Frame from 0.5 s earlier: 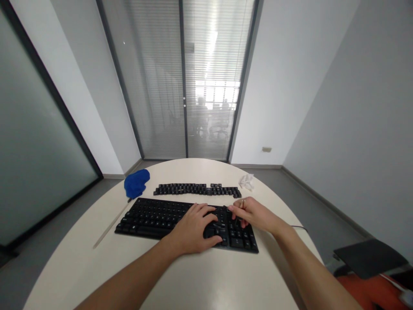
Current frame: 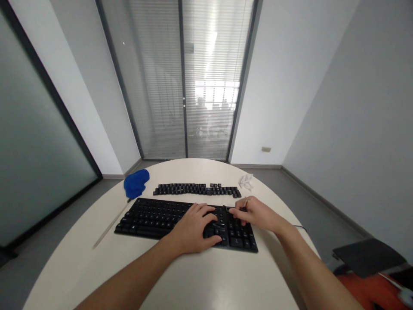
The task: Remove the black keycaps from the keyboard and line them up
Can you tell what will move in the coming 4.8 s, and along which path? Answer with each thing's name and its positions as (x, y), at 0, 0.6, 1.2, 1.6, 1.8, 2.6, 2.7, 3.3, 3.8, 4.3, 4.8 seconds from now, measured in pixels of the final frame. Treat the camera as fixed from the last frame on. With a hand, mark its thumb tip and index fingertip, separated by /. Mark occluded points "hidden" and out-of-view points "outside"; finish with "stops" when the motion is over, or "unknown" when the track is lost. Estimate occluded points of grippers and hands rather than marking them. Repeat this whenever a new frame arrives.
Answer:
wire keycap puller with black handle: (241, 210) (243, 209) (228, 207) (228, 208) (228, 209) (226, 208) (226, 208) (224, 207) (228, 204) (222, 213) (237, 197)
black keycap: hidden hidden (213, 213) (211, 215) (211, 215) (210, 212) (210, 212) (213, 216) (211, 213) (209, 213) (225, 196)
left hand: (219, 240)/(219, 222) (219, 240)/(219, 222) (213, 222)/(213, 213) (211, 219)/(214, 211) (211, 219)/(213, 212) (211, 217)/(211, 211) (212, 217)/(211, 211) (213, 221)/(216, 217) (213, 219)/(211, 215) (213, 217)/(208, 214) (213, 218)/(209, 209)
right hand: (229, 212)/(238, 221) (232, 202)/(237, 213) (219, 209)/(218, 212) (217, 210)/(217, 212) (217, 210)/(216, 212) (215, 210)/(212, 213) (215, 210)/(211, 214) (214, 207)/(215, 215) (219, 201)/(218, 210) (215, 217)/(209, 211) (229, 199)/(225, 195)

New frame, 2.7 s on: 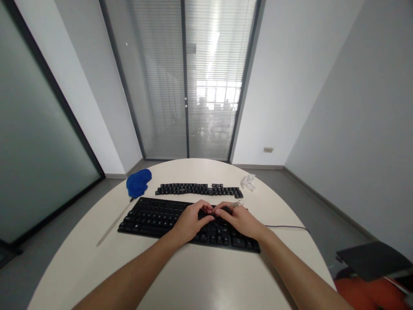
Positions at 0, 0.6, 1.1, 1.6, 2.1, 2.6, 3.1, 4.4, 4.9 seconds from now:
wire keycap puller with black handle: (228, 208) (226, 206) (230, 204) (224, 212) (239, 197) (240, 195) (237, 196) (251, 193) (237, 207)
black keycap: (212, 212) (215, 216) (213, 213) (211, 212) (227, 196) (233, 197) stops
left hand: (214, 217)/(213, 211) (215, 220)/(218, 217) (215, 218)/(213, 214) (214, 217)/(209, 214) (214, 218)/(211, 208) (214, 219)/(212, 210) (214, 219)/(212, 210) (213, 218)/(213, 212) (215, 224)/(217, 220)
right hand: (217, 210)/(213, 214) (216, 207)/(217, 215) (221, 201)/(220, 209) (217, 217)/(211, 211) (231, 199)/(227, 195) (237, 198)/(236, 197) (236, 199)/(234, 197) (242, 191)/(243, 193) (233, 209)/(231, 209)

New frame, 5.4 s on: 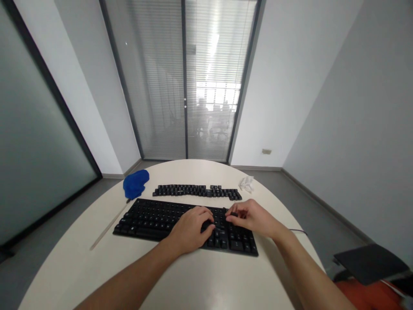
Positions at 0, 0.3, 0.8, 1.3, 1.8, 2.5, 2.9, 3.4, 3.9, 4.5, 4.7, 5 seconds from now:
wire keycap puller with black handle: (234, 213) (235, 211) (236, 209) (237, 212) (239, 210) (234, 209) (230, 208) (223, 206) (231, 205) (228, 208) (247, 196) (236, 197)
black keycap: hidden hidden hidden hidden hidden hidden hidden (214, 216) (209, 211) (215, 207) (236, 195) (229, 197)
left hand: (212, 227)/(215, 223) (213, 227)/(214, 223) (212, 226)/(214, 223) (212, 226)/(214, 223) (212, 226)/(213, 225) (212, 226)/(215, 223) (214, 227)/(216, 220) (213, 227)/(214, 220) (210, 214)/(210, 211) (209, 211)/(210, 209) (211, 217)/(213, 215) (214, 230)/(216, 224)
right hand: (227, 219)/(227, 220) (229, 213)/(230, 215) (228, 212)/(231, 215) (230, 220)/(229, 220) (231, 217)/(233, 224) (227, 213)/(229, 221) (222, 210)/(221, 218) (216, 208)/(212, 202) (222, 204)/(221, 207) (220, 209)/(218, 205) (235, 195)/(235, 191) (232, 198)/(232, 196)

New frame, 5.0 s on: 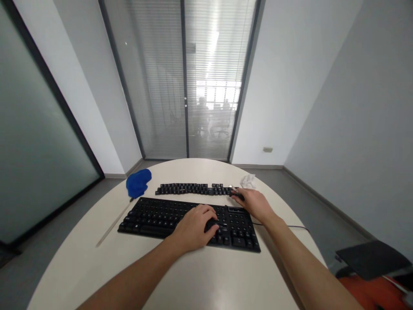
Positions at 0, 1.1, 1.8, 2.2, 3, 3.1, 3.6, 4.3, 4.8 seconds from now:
black keyboard: (188, 223) (188, 223) (188, 223) (189, 223) (221, 230) (218, 233) (219, 228) stops
wire keycap puller with black handle: (238, 195) (232, 193) (228, 200) (220, 212) (243, 204) (225, 202) (173, 201) (163, 202) (162, 205)
left hand: (217, 227)/(218, 221) (217, 226)/(218, 221) (197, 205)/(206, 204) (196, 199)/(204, 200) (187, 221)/(188, 213) (188, 217)/(190, 203) (170, 195)/(170, 198) (168, 199)/(168, 201) (168, 206)/(168, 207)
right hand: (234, 196)/(234, 194) (232, 197)/(233, 196) (223, 201)/(225, 202) (220, 213)/(215, 208) (236, 205)/(245, 211) (219, 204)/(230, 209) (179, 215)/(178, 204) (179, 232)/(177, 213) (182, 226)/(181, 214)

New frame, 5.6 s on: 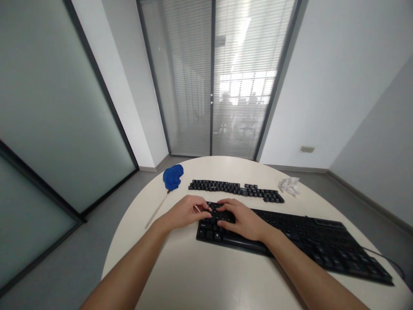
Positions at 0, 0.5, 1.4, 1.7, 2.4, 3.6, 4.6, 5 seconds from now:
wire keycap puller with black handle: (204, 208) (209, 207) (207, 203) (205, 200) (203, 197) (227, 196) (229, 195) (234, 191)
black keycap: hidden hidden hidden hidden (213, 212) (224, 213) (222, 211) (222, 214)
left hand: (212, 215)/(209, 214) (215, 212)/(211, 213) (210, 207)/(206, 209) (209, 204)/(206, 206) (209, 193)/(204, 195) (223, 216)/(224, 211) (222, 218)/(223, 213) (222, 218)/(223, 214)
right hand: (219, 225)/(217, 212) (219, 224)/(217, 212) (219, 224)/(217, 212) (220, 225)/(215, 211) (220, 219)/(214, 210) (223, 206)/(225, 207) (223, 206)/(226, 208) (226, 201)/(233, 201)

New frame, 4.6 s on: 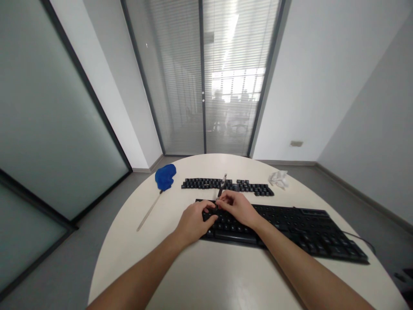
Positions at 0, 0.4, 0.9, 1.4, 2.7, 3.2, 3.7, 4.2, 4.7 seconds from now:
wire keycap puller with black handle: (221, 191) (225, 188) (226, 187) (223, 192) (208, 203) (206, 205) (213, 201) (216, 196) (219, 193)
black keycap: (214, 208) (213, 211) (189, 189) (184, 192) (184, 189) stops
left hand: (214, 215)/(216, 209) (214, 214)/(216, 211) (187, 191)/(189, 189) (183, 190)/(183, 188) (183, 187)/(183, 185) (196, 200)/(200, 200) (202, 216)/(206, 214) (206, 215)/(207, 208) (208, 210)/(209, 206)
right hand: (215, 202)/(218, 204) (218, 197)/(224, 197) (219, 195)/(220, 198) (217, 199)/(217, 194) (203, 207)/(204, 208) (203, 211)/(204, 212) (207, 204)/(207, 205) (209, 200)/(209, 198) (212, 196)/(210, 194)

